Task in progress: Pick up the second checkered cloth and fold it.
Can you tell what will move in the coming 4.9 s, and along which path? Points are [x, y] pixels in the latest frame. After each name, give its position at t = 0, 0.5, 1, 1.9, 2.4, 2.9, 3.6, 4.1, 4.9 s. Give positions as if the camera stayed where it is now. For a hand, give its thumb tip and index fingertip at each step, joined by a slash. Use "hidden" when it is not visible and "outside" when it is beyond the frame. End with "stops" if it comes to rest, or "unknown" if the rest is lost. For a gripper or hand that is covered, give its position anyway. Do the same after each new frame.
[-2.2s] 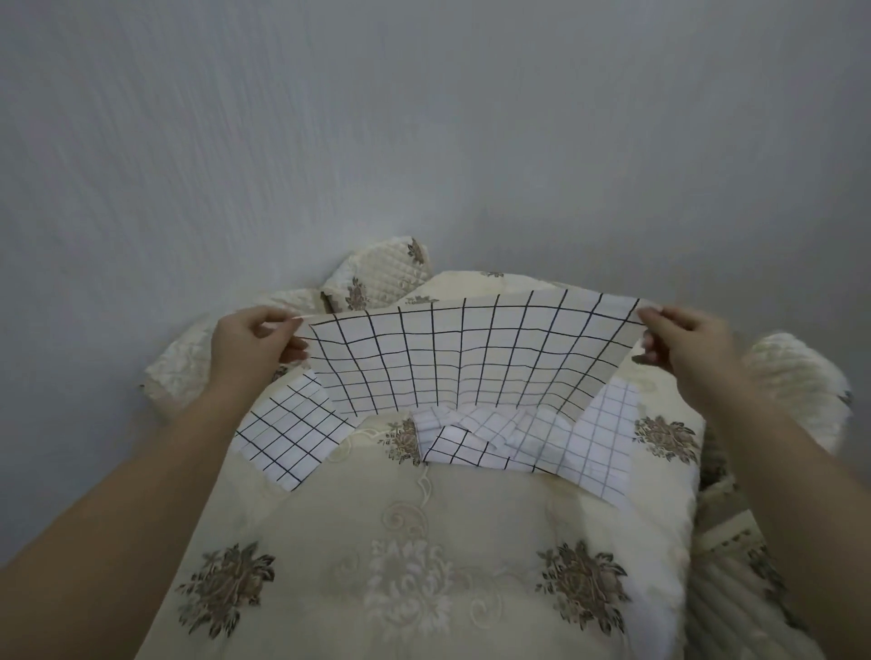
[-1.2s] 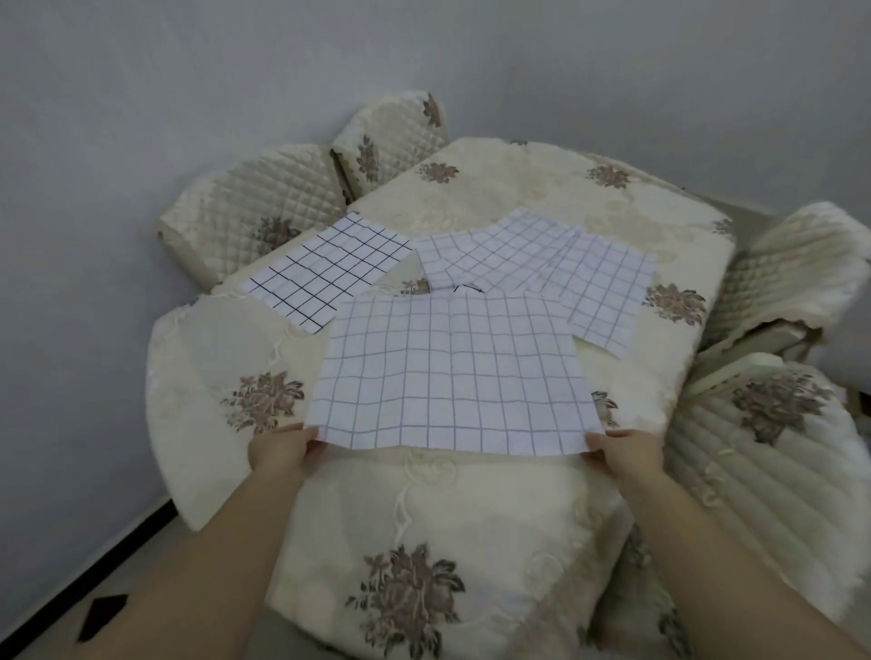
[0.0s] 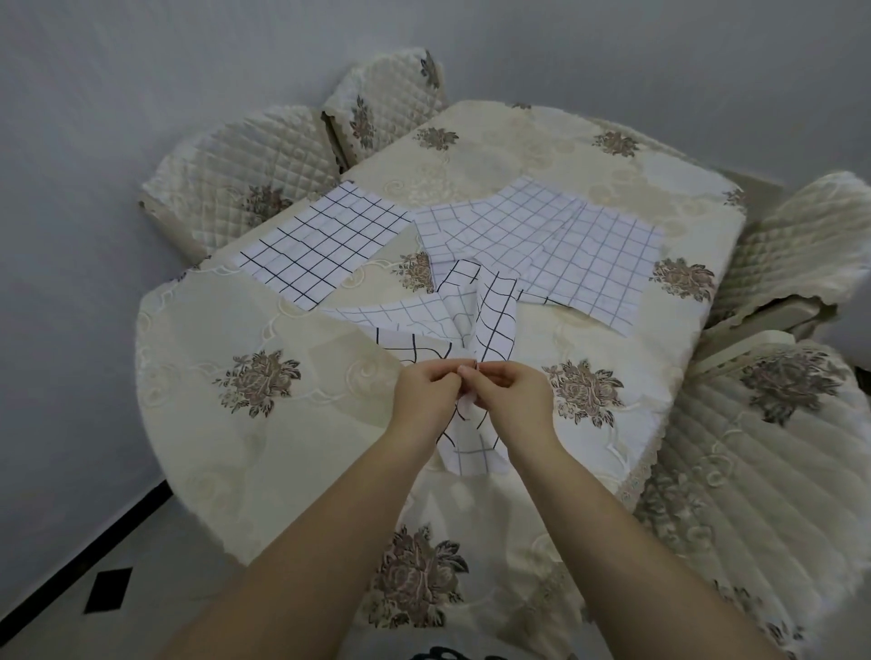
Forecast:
white checkered cloth: [452, 333] [455, 330] [453, 252] [611, 219] [701, 142] [671, 216] [603, 362] [588, 388] [561, 404]
left hand: [460, 381]/[485, 366] [454, 355]/[437, 329] [443, 343]/[438, 340] [545, 86]/[543, 116] [631, 38]/[634, 47] [581, 201]/[583, 193] [517, 383]/[514, 384] [496, 424]/[490, 422] [467, 451]/[460, 451]
right hand: [460, 367]/[466, 369] [488, 303]/[495, 308] [507, 215]/[519, 221] [738, 137]/[749, 136] outside [775, 252]/[781, 253] [625, 452]/[627, 457] [615, 493]/[615, 496] [592, 518]/[591, 525]

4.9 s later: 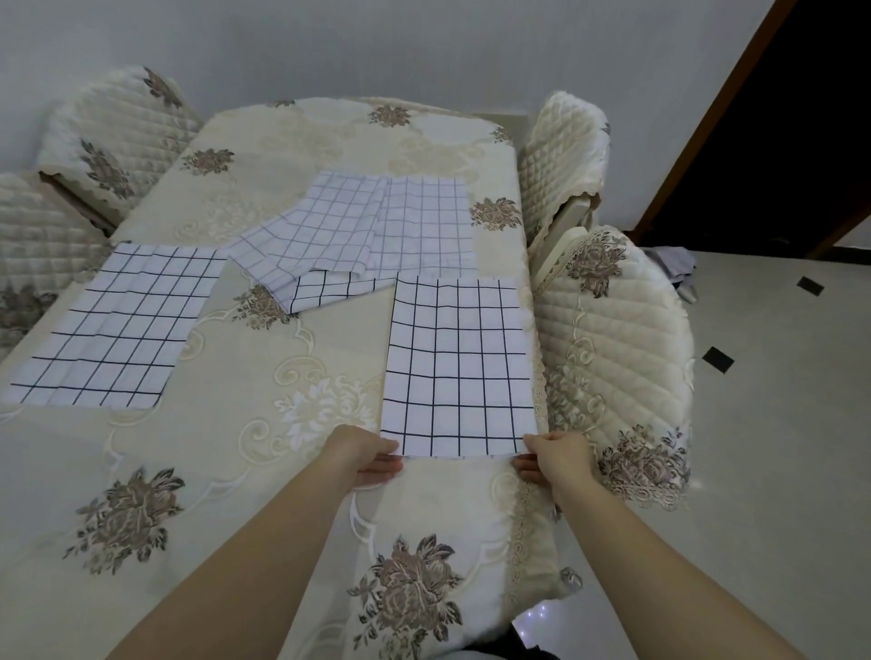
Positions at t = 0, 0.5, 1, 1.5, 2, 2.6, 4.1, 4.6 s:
left hand: [401, 449]/[394, 454] [376, 405]/[368, 419] [408, 401]/[399, 375] [426, 375]/[408, 345] [424, 362]/[399, 339] [435, 307]/[428, 286] [426, 410]/[396, 382] [533, 466]/[548, 471]
right hand: [524, 440]/[526, 446] [532, 420]/[536, 451] [526, 453]/[528, 455] [490, 388]/[502, 372] [474, 371]/[499, 342] [446, 310]/[458, 287] [469, 418]/[499, 380] [561, 472]/[552, 469]

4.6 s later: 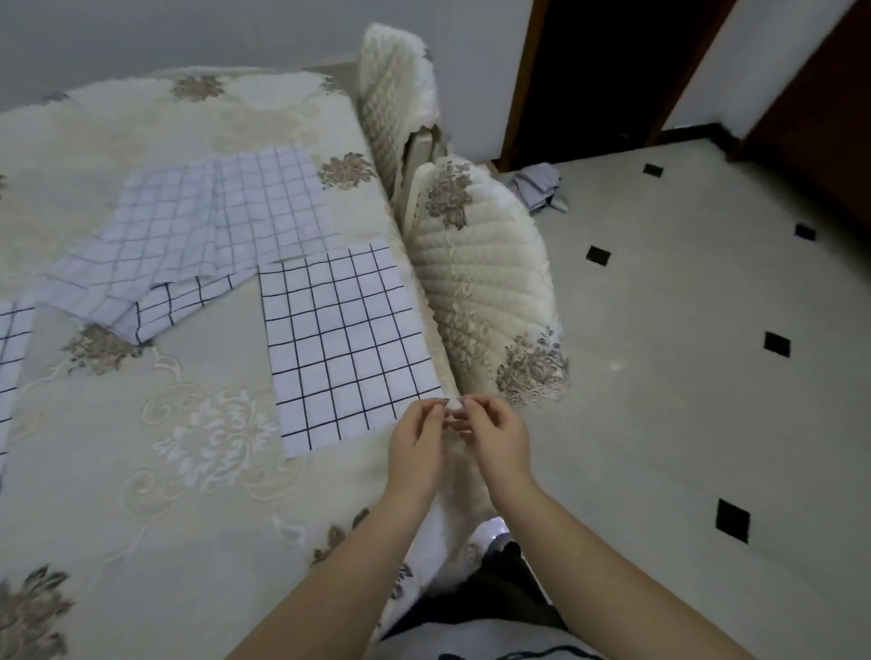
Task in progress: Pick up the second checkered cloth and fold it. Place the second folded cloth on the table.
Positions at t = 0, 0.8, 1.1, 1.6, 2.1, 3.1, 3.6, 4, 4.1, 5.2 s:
left hand: [439, 408]/[453, 407] [706, 398]/[720, 402] [729, 351]/[735, 351] [662, 259]/[672, 268] [610, 156]/[622, 161] [496, 68]/[505, 69] [411, 29]/[417, 28] [349, 27]/[358, 28] [329, 23]/[338, 24] [192, 30]/[192, 30]
right hand: [466, 403]/[457, 404] [797, 433]/[774, 425] [830, 390]/[806, 387] [756, 274]/[741, 279] [676, 159]/[666, 165] [541, 60]/[539, 61] [449, 17]/[447, 21] [380, 8]/[377, 16] [358, 2]/[357, 8] [199, 15]/[199, 13]

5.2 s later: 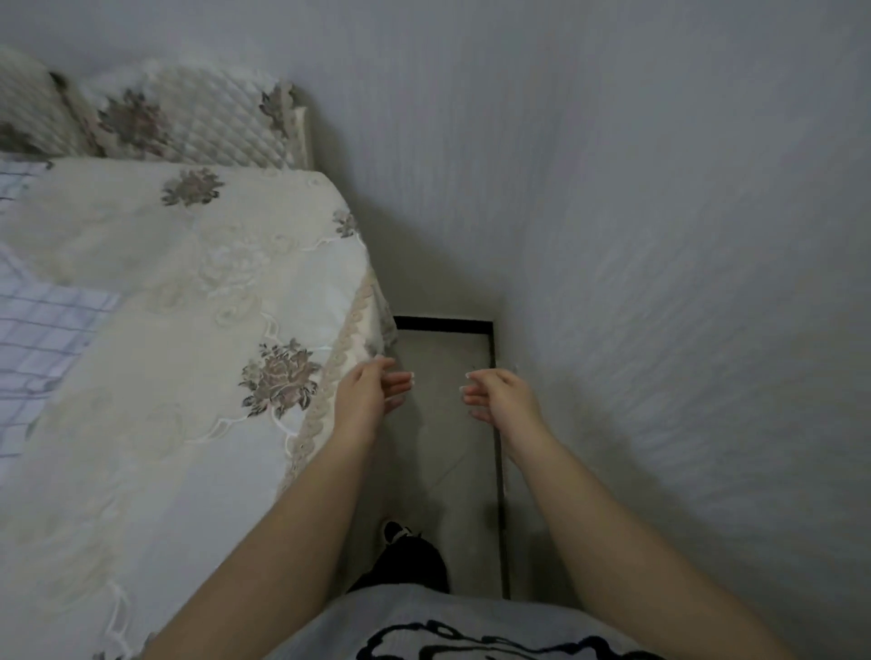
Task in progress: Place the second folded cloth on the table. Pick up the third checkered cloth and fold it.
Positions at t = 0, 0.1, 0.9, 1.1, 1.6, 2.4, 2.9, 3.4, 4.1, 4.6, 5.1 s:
white checkered cloth: [38, 354] [38, 354] [38, 354] [38, 354] [38, 354] outside outside [12, 281] [97, 265] [139, 254] [142, 261]
left hand: [384, 363]/[397, 363] [373, 322]/[386, 322] [141, 323]/[161, 318] [128, 330]/[144, 325] [135, 304]/[135, 304] [97, 299]/[81, 317] [91, 317]/[98, 317] [121, 273]/[130, 281] [165, 339]/[175, 343] [161, 385]/[112, 423] [167, 417]/[154, 427]
right hand: [471, 376]/[467, 377] [452, 330]/[446, 331] [222, 263]/[213, 268] [190, 265]/[181, 272] [150, 271]/[143, 274] [96, 297]/[79, 305] [85, 278]/[92, 285] [127, 241]/[124, 250] [203, 210]/[189, 213] [257, 202]/[238, 206] [248, 208]/[254, 210]

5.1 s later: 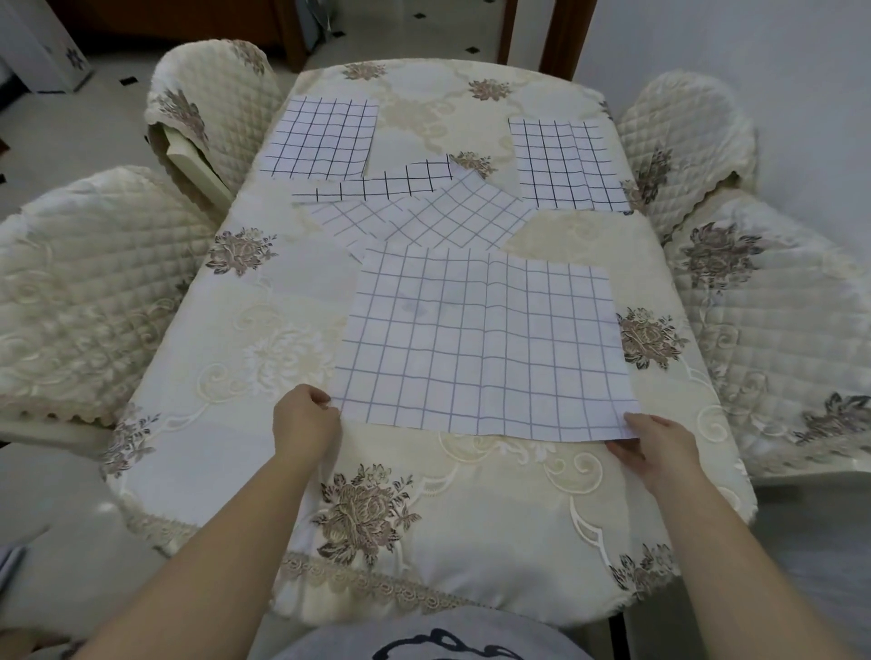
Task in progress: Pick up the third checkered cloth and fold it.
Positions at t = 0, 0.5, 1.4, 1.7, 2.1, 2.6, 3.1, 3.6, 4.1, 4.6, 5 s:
white checkered cloth: [485, 340] [486, 340] [497, 339] [499, 326] [498, 324] [502, 340] [532, 332] [559, 346] [550, 359] [567, 348] [603, 318]
left hand: [329, 408]/[324, 399] [336, 397]/[336, 412] [444, 341]/[444, 341] [498, 348]/[502, 352] [506, 374]/[528, 384] [448, 387]/[445, 386] [491, 412]/[507, 445] [484, 405]/[487, 409] [486, 412]/[488, 418] [504, 406]/[503, 410] [558, 369]/[554, 372]
right hand: [622, 416]/[634, 418] [620, 430]/[622, 427] [556, 369]/[557, 370] [520, 358]/[512, 358] [516, 350]/[516, 371] [555, 333]/[557, 336] [601, 340]/[600, 341] [650, 403]/[645, 398] [629, 446]/[628, 448] [654, 431]/[661, 435] [700, 385]/[709, 388]

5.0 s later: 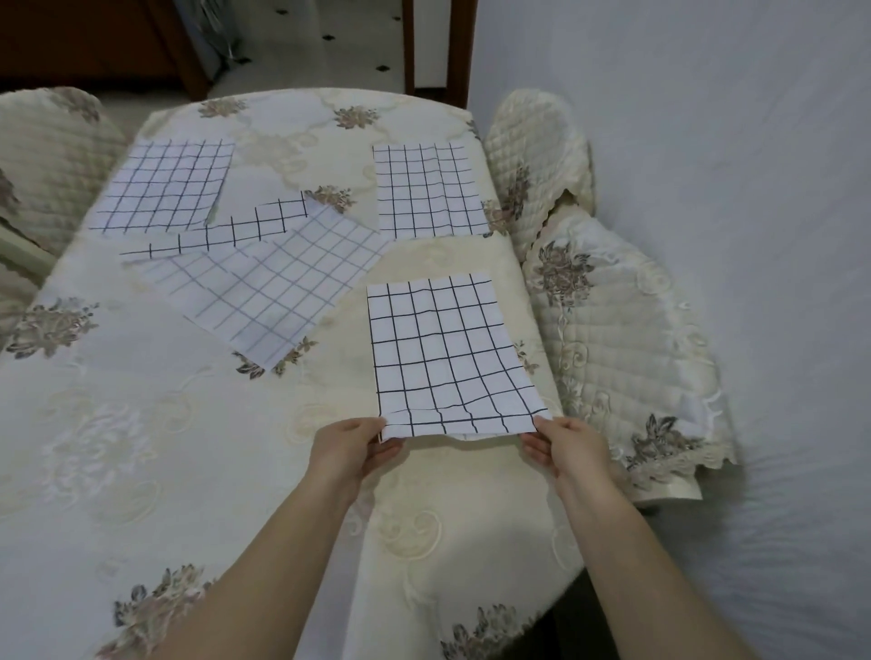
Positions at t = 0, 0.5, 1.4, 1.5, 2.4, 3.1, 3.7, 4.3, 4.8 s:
white checkered cloth: [446, 355] [452, 359] [458, 378] stops
left hand: [385, 424]/[387, 426] [390, 439]/[390, 440] [381, 416]/[387, 427] [403, 419]/[413, 420] [424, 345]/[421, 332] [425, 317]/[427, 287] [441, 366]/[435, 326] [399, 405]/[400, 388] [416, 454]/[416, 413]
right hand: [534, 419]/[539, 423] [530, 436]/[533, 437] [540, 415]/[531, 418] [494, 416]/[486, 405] [471, 342]/[474, 315] [440, 316]/[445, 282] [451, 356]/[451, 318] [498, 404]/[508, 364] [485, 447]/[491, 403]

